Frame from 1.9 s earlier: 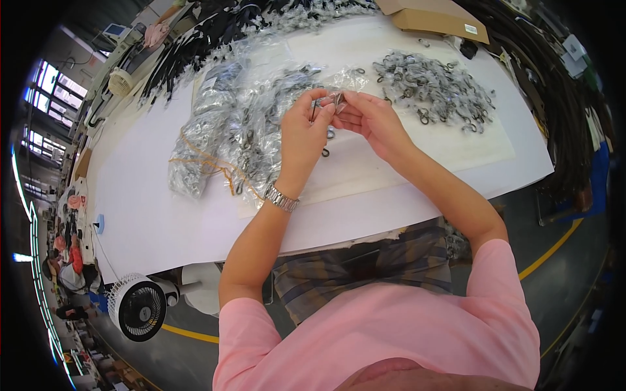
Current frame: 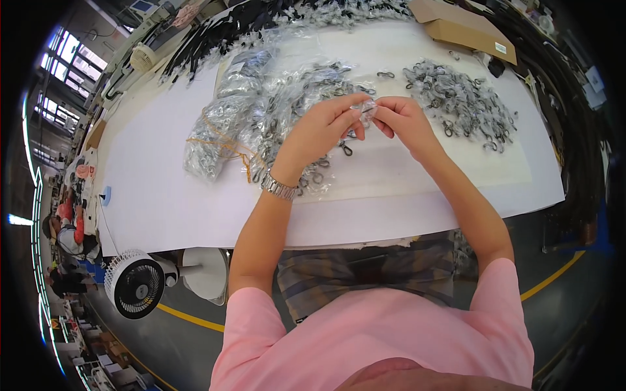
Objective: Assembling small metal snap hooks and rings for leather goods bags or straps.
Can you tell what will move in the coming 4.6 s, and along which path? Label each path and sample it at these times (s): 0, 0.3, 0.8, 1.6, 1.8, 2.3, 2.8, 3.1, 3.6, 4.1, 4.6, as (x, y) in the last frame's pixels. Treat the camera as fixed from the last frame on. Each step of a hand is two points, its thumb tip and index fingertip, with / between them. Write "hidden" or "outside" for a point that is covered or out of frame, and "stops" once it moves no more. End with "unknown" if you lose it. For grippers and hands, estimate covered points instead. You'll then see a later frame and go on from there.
awl with yellow handle: (360, 113) (357, 114) (360, 105) (337, 89) (352, 102) (347, 104) (347, 99) (356, 100) (364, 95) (340, 103) (348, 123)
metal snap hook with clear plastic sleeve: hidden hidden hidden (366, 124) (371, 112) (367, 108) (370, 112) (374, 113) (383, 114) (366, 112) (373, 108)
left hand: (359, 109)/(368, 98) (364, 112)/(374, 99) (363, 106)/(372, 96) (350, 95)/(355, 96) (358, 102)/(355, 95) (358, 102)/(354, 121) (366, 102)/(365, 107) (364, 107)/(361, 114) (374, 108)/(370, 116) (361, 97)/(356, 113) (372, 113)/(374, 122)
right hand: (373, 109)/(370, 122) (372, 107)/(368, 117) (388, 93)/(378, 98) (369, 122)/(370, 117) (374, 105)/(375, 107) (373, 101)/(371, 105) (376, 103)/(374, 105) (380, 98)/(380, 104) (389, 91)/(383, 93) (373, 102)/(374, 107) (381, 93)/(369, 98)

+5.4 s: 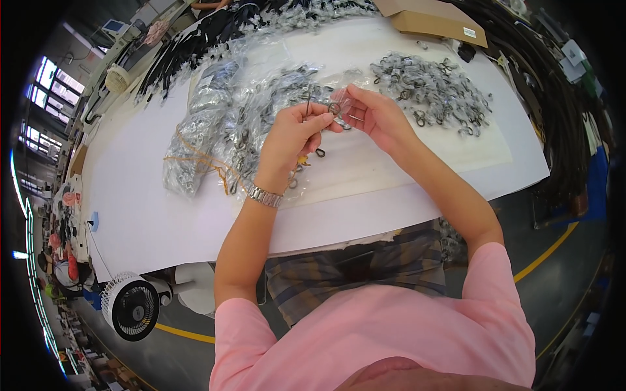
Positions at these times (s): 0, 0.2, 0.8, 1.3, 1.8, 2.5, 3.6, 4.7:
awl with yellow handle: (306, 119) (299, 116) (313, 111) (311, 113) (302, 114) (303, 106) (320, 112) (310, 106)
left hand: (330, 113)/(331, 114) (323, 106)/(327, 105) (328, 106)/(326, 111) (332, 107)/(332, 120) (324, 104)/(328, 111) (330, 107)/(329, 107) (328, 111)/(336, 97) (321, 108)/(323, 105)
right hand: (354, 85)/(341, 91) (360, 80)/(346, 87) (354, 87)/(337, 91) (342, 99)/(332, 93) (334, 110)/(322, 104) (339, 111)/(334, 123) (337, 105)/(333, 112) (346, 130)/(351, 125)

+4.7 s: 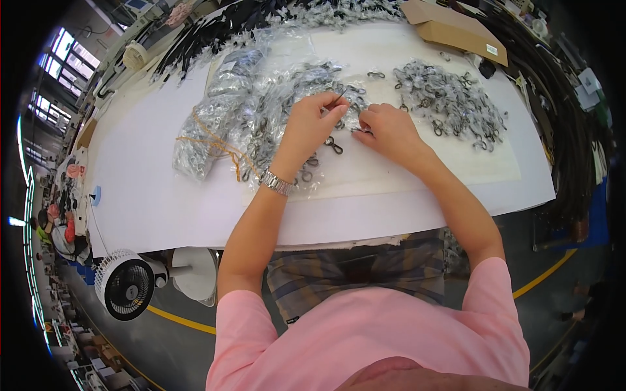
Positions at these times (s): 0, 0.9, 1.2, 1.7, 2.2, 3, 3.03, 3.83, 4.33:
awl with yellow handle: (333, 103) (336, 103) (321, 100) (324, 99) (323, 101) (333, 123) (334, 123) (328, 116) (326, 112)
metal snap hook with clear plastic sleeve: (360, 129) (353, 114) (348, 109) (354, 107) (352, 108) (362, 109) (363, 109) (355, 103) (352, 101)
left hand: (343, 105)/(345, 103) (348, 112)/(341, 120) (339, 97)/(338, 114) (341, 102)/(341, 104) (342, 101)/(341, 112) (357, 110)/(358, 117) (359, 111)/(359, 119) (350, 104)/(351, 111) (348, 105)/(351, 106)
right hand: (364, 131)/(369, 127) (356, 113)/(357, 114) (358, 107)/(356, 108) (361, 105)/(359, 104) (358, 108)/(356, 107) (368, 97)/(367, 102) (368, 97)/(367, 102) (363, 92)/(350, 95) (372, 86)/(354, 90)

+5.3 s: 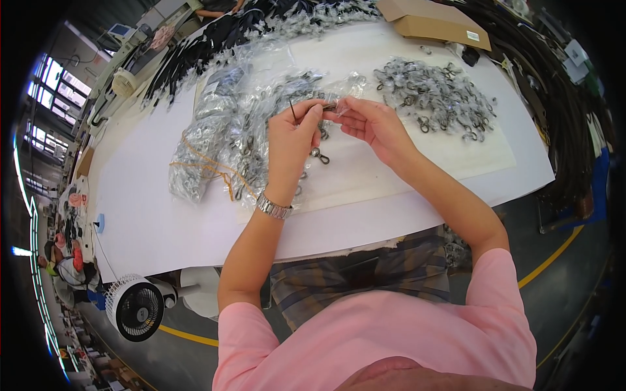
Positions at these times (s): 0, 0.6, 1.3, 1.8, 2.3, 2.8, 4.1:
awl with yellow handle: (293, 113) (297, 116) (311, 122) (303, 115) (307, 114) (306, 115) (334, 123)
metal snap hook with clear plastic sleeve: (331, 108) (333, 108) (339, 108) (341, 128) (337, 127) (333, 116) (340, 117)
left hand: (322, 108)/(328, 105) (325, 109)/(328, 117) (333, 112)/(336, 127) (330, 110)/(335, 116) (331, 116)/(330, 119) (337, 117)/(336, 114) (337, 125)/(344, 109)
right hand: (353, 96)/(340, 103) (354, 97)/(339, 101) (345, 107)/(331, 109) (340, 115)/(335, 125) (337, 122)/(336, 134) (341, 118)/(338, 126) (345, 115)/(347, 126)

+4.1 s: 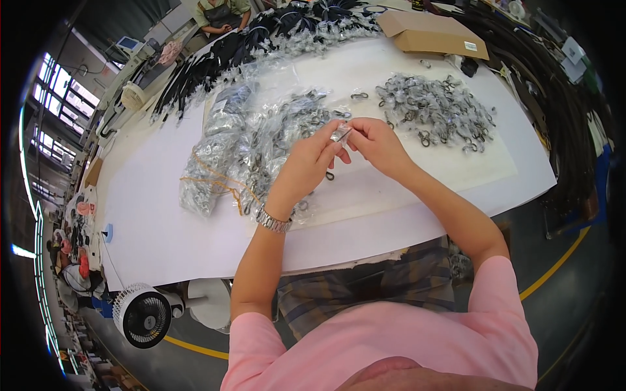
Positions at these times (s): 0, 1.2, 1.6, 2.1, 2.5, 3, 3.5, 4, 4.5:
awl with yellow handle: (338, 140) (271, 115) (301, 119) (305, 127) (307, 129) (311, 126) (304, 140) (304, 129) (298, 134)
bare dark metal snap hook: (329, 175) (329, 175) (327, 151) (336, 161) stops
left hand: (341, 142)/(347, 126) (273, 107)/(288, 103) (310, 119)/(316, 119) (315, 127)/(317, 129) (316, 128)/(321, 130) (326, 127)/(324, 119) (325, 127)/(327, 126) (326, 128)/(324, 127) (321, 133)/(321, 134)
right hand: (348, 131)/(351, 143) (336, 169)/(336, 159) (337, 150)/(339, 148) (341, 139)/(339, 129) (352, 138)/(346, 126) (351, 128)/(347, 115) (343, 134)/(334, 122) (345, 126)/(342, 134) (340, 121)/(338, 128)

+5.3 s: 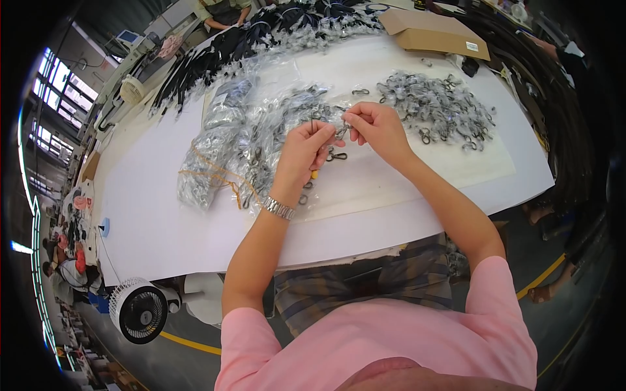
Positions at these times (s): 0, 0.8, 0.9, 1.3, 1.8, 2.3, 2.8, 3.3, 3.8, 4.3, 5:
awl with yellow handle: (313, 137) (315, 137) (313, 130) (298, 120) (293, 128) (307, 130) (309, 130) (314, 128) (305, 125) stops
metal snap hook with clear plastic sleeve: (342, 128) (338, 125) (336, 123) (326, 118) (332, 124) (339, 121) (339, 121) (343, 120) (344, 127) (345, 138) (345, 135)
left hand: (332, 125)/(332, 134) (338, 127)/(344, 130) (337, 126)/(339, 126) (323, 115)/(324, 115) (322, 116)/(325, 119) (330, 121)/(328, 126) (334, 127)/(331, 135) (337, 124)/(334, 132) (334, 120)/(336, 130) (338, 126)/(335, 130) (340, 126)/(338, 125)
right hand: (347, 118)/(345, 122) (357, 95)/(349, 102) (347, 112)/(338, 118) (363, 105)/(351, 108) (357, 108)/(348, 113) (359, 112)/(348, 116) (356, 106)/(349, 114) (355, 111)/(343, 112) (350, 117)/(340, 111) (342, 126)/(339, 130) (350, 126)/(345, 136)

